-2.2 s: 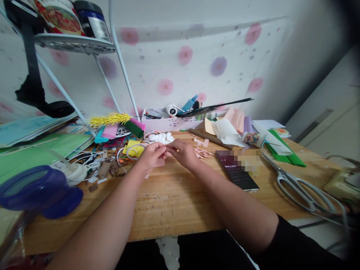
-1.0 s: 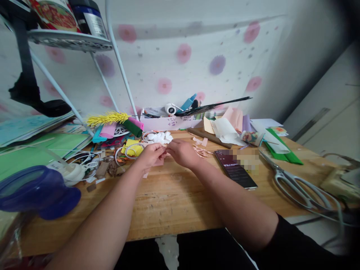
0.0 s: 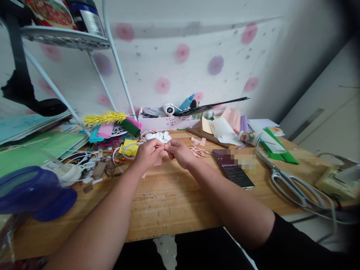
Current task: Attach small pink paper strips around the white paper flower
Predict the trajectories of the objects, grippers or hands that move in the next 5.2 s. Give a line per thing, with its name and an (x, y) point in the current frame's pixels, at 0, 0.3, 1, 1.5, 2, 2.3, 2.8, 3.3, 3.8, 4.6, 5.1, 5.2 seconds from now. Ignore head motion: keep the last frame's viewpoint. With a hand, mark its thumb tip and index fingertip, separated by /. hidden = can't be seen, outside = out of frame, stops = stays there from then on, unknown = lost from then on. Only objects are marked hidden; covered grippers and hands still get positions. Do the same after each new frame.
rolled pink paper strip: (164, 146) (162, 147) (164, 148) (165, 145) (165, 144) (165, 144) (164, 145) (167, 145) (163, 146) (192, 142) hidden hidden
right hand: (166, 146)/(169, 150) (164, 151)/(166, 154) (163, 153)/(167, 156) (166, 143)/(168, 150) (167, 143)/(171, 151) (167, 142)/(172, 151) (166, 143)/(171, 152) (170, 141)/(170, 143) (166, 146)/(167, 147) (194, 145)/(192, 145) (193, 153)/(197, 152) (194, 151)/(197, 152)

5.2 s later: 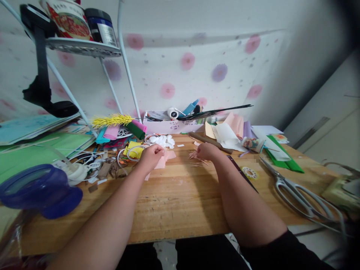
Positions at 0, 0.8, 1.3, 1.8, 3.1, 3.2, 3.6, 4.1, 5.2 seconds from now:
small flat pink paper strip: (196, 144) (173, 155) (174, 159) (179, 168) (172, 175) (172, 175) (170, 158) (172, 161) hidden
pile of white paper pieces: (163, 140) (163, 140) (163, 140) (160, 141) (184, 176) stops
left hand: (164, 152)/(164, 152) (174, 157)/(173, 158) (173, 156)/(172, 157) (176, 163)/(176, 165) (173, 171)/(175, 172) (173, 170)/(174, 172) (173, 156)/(173, 158) (175, 156)/(175, 160) (190, 182)/(191, 175)
right hand: (198, 156)/(200, 157) (177, 157)/(175, 155) (172, 159)/(173, 158) (167, 141)/(161, 137) (185, 161)/(180, 159) (187, 158)/(183, 158) (174, 158)/(175, 161) (183, 148)/(184, 152) (184, 153)/(183, 154)

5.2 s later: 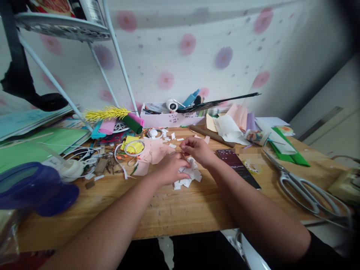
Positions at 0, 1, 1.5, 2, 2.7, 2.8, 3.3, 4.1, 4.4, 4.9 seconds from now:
left hand: (189, 177)/(190, 170) (177, 153)/(176, 153) (178, 153)/(178, 153) (176, 154)/(176, 156) (177, 152)/(177, 153) (175, 151)/(175, 153) (175, 152)/(176, 153) (174, 148)/(175, 153) (174, 151)/(175, 155) (175, 149)/(179, 154)
right hand: (182, 148)/(182, 148) (181, 150)/(181, 152) (181, 150)/(181, 151) (185, 152)/(184, 152) (178, 152)/(179, 151) (178, 152)/(176, 152) (177, 154)/(174, 154) (176, 151)/(173, 151) (175, 155)/(178, 156) (176, 150)/(172, 149)

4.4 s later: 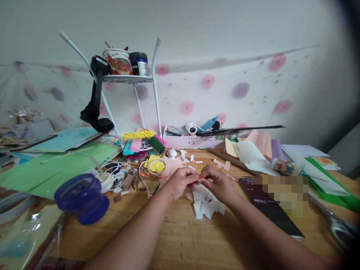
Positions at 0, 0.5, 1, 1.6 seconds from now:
small white paper piece: (199, 178) (197, 173) (197, 173) (173, 164)
left hand: (200, 176)/(199, 180) (200, 174)/(203, 179) (201, 174)/(204, 180) (172, 168)/(174, 167)
right hand: (200, 180)/(203, 181) (201, 175)/(197, 173) (202, 175)/(197, 171) (205, 171)/(210, 180)

